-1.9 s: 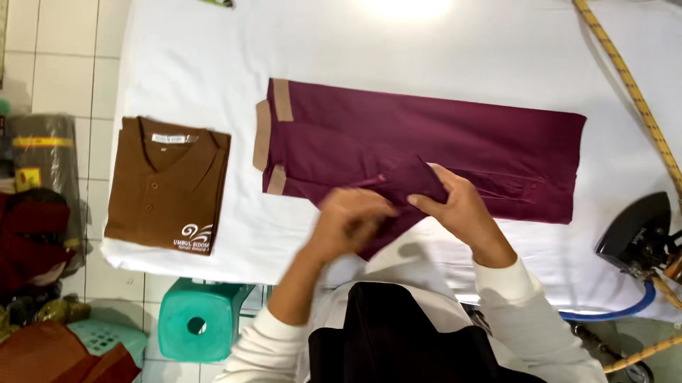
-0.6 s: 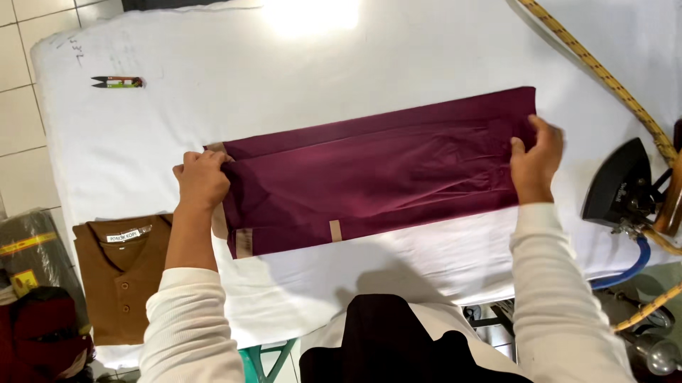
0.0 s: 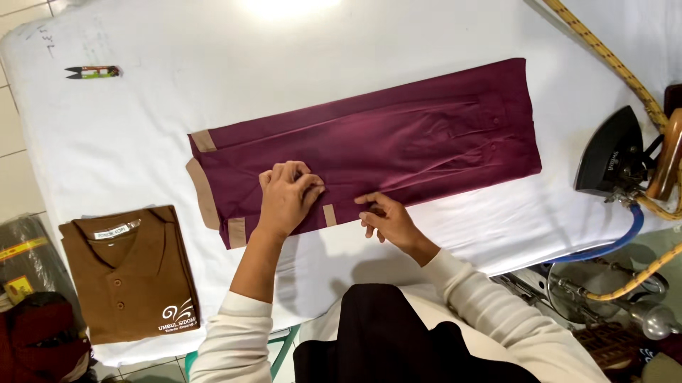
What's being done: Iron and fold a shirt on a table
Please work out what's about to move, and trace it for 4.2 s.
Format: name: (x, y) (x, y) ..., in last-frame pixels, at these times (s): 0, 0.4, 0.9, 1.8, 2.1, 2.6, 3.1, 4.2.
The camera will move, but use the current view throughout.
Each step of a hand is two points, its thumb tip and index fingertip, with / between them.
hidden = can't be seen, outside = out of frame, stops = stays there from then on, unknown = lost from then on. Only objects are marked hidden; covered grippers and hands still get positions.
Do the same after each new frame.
black steam iron with wooden handle: (627, 160) (627, 160) (627, 160) (627, 160) (627, 160) (627, 160) (630, 155) (375, 137)
left hand: (320, 190)/(317, 184) (317, 166)/(313, 166) (286, 152)/(285, 150) (241, 138)/(204, 121) (248, 142)/(211, 121) (365, 170)/(340, 135) (342, 173)/(325, 148) (301, 174)/(268, 149)
right hand: (361, 217)/(358, 199) (321, 194)/(335, 164) (345, 218)/(346, 215) (446, 123)/(466, 96) (448, 125)/(468, 99) (443, 133)/(459, 102) (652, 152)/outside (381, 135)/(383, 94)

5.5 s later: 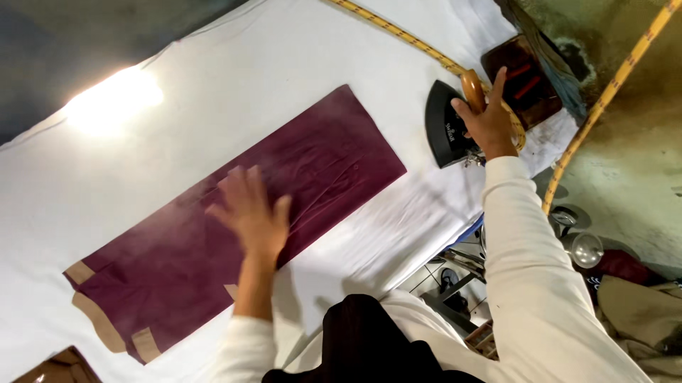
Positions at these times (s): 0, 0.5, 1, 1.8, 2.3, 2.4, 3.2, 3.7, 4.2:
maroon shirt with tan collar: (240, 223) (243, 227) (242, 223) (206, 253) (208, 250) (206, 248) (212, 252) (211, 255) (218, 245)
left hand: (280, 195)/(247, 170) (341, 179)/(308, 149) (314, 163)/(282, 140) (219, 216)/(246, 194) (241, 219)/(233, 214) (241, 220)/(234, 217) (238, 221)/(240, 215) (240, 212)/(245, 222) (232, 220)/(241, 228)
right hand: (455, 103)/(503, 71) (360, 141)/(378, 117) (359, 138)/(363, 127) (258, 213)/(246, 188) (266, 193)/(256, 162) (255, 153)/(249, 134) (251, 158)/(253, 145) (240, 186)/(234, 155) (316, 194)/(313, 181)

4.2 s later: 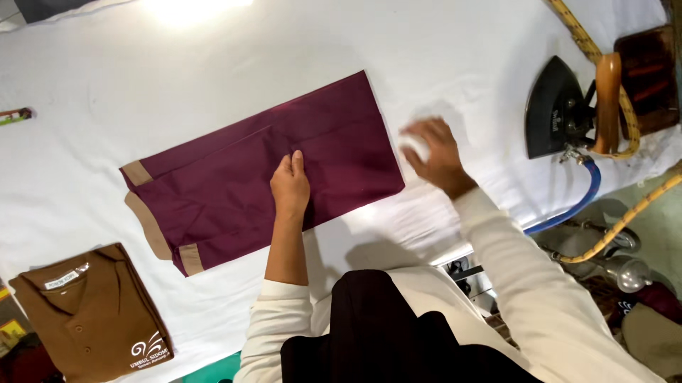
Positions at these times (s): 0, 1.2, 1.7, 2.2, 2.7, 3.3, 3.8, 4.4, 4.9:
maroon shirt with tan collar: (266, 176) (267, 175) (261, 184) (186, 199) (189, 212) (195, 213) (196, 201) (189, 209) (194, 210)
left hand: (297, 154)/(301, 164) (328, 142)/(295, 112) (367, 199)/(349, 167) (188, 265)/(196, 227) (177, 267)/(189, 241) (186, 262)/(197, 240) (188, 257)/(200, 235) (168, 263)/(181, 244) (188, 277)/(176, 279)
right hand: (398, 149)/(399, 133) (394, 165)/(399, 161) (374, 174)/(385, 164) (235, 210)/(221, 177) (224, 220)/(208, 190) (172, 151)/(210, 146) (253, 255)/(236, 235) (255, 250)/(251, 242) (182, 177)/(176, 153)

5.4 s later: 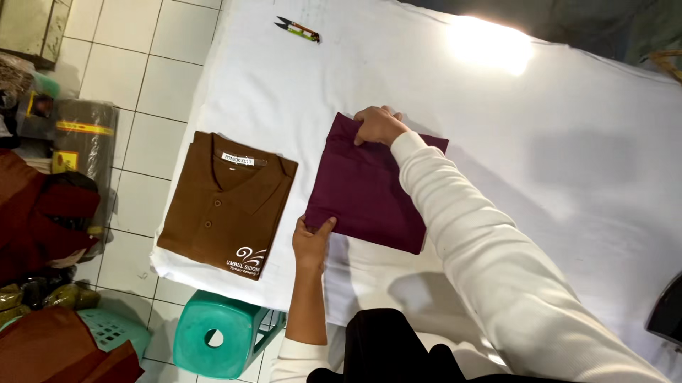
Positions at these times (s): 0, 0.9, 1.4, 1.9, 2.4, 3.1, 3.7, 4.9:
maroon shirt with tan collar: (373, 186) (613, 267) (541, 239) (541, 239) (541, 239) (519, 238) (528, 240) (528, 240)
black steam iron with wooden handle: (667, 314) (667, 314) (667, 314) (667, 314) (667, 314) (667, 314) (654, 290) (535, 323)
left hand: (335, 217)/(317, 213) (590, 193)/(610, 195) (477, 143)/(503, 132) (555, 236)/(557, 208) (538, 223)/(537, 193) (458, 257)/(448, 248) (485, 268)/(476, 235) (490, 273)/(487, 234)
right hand: (356, 148)/(355, 123) (572, 325)/(595, 302) (514, 265)/(521, 246) (535, 239)/(568, 219) (559, 234)/(587, 221) outside outside (596, 368)/(585, 350)

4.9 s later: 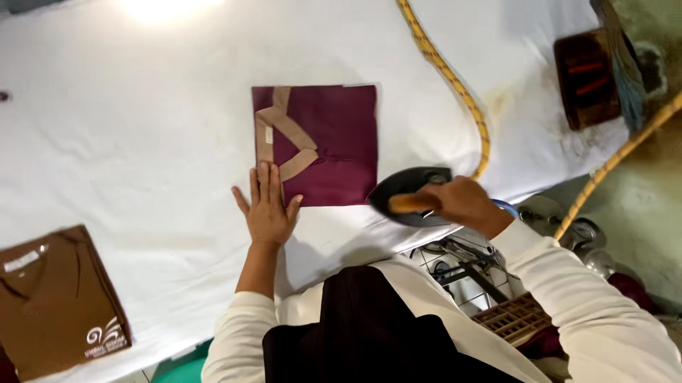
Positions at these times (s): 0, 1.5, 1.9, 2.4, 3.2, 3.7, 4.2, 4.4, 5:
maroon shirt with tan collar: (317, 146) (265, 180) outside (27, 308) (49, 263) (276, 223) (299, 195) stops
black steam iron with wooden handle: (416, 198) (500, 119) stops
left hand: (303, 198)/(275, 167) (246, 225)/(241, 230) outside outside outside (208, 199)/(211, 187) (241, 168)/(226, 159) (240, 172)/(226, 160) (252, 171)/(233, 153)
right hand: (436, 211)/(425, 202) (250, 140)/(254, 125) (69, 300)/(50, 278) (66, 265)/(75, 253) (162, 224)/(147, 200) (335, 185)/(328, 166) (353, 155)/(354, 143) (345, 165)/(350, 152) (336, 161)/(348, 153)

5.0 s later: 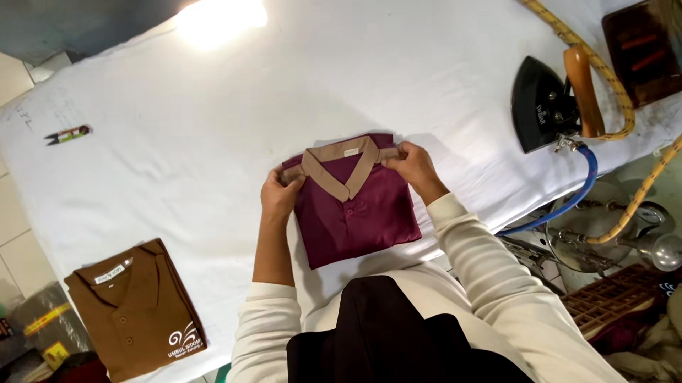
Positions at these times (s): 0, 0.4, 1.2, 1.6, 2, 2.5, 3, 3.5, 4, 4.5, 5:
maroon shirt with tan collar: (352, 202) (360, 147) (290, 170) (300, 172) (356, 147) (365, 147) (360, 149) (288, 175) (290, 179) (327, 166) (330, 166)
left hand: (305, 178)/(285, 163) (299, 119)/(292, 108) (249, 203)/(244, 198) (282, 203)/(261, 192) (397, 170)/(373, 133) (235, 162)/(221, 160) (251, 151)/(243, 149) (238, 166)/(230, 148) (305, 171)/(274, 152) stops
right hand: (383, 162)/(394, 153) (410, 205)/(417, 192) (313, 164)/(313, 131) (313, 158)/(314, 136) (414, 112)/(408, 81) (411, 109)/(405, 87) (295, 235)/(287, 230) (292, 168)/(302, 142) (336, 149)/(329, 123) (463, 94)/(470, 67) (404, 125)/(407, 111)

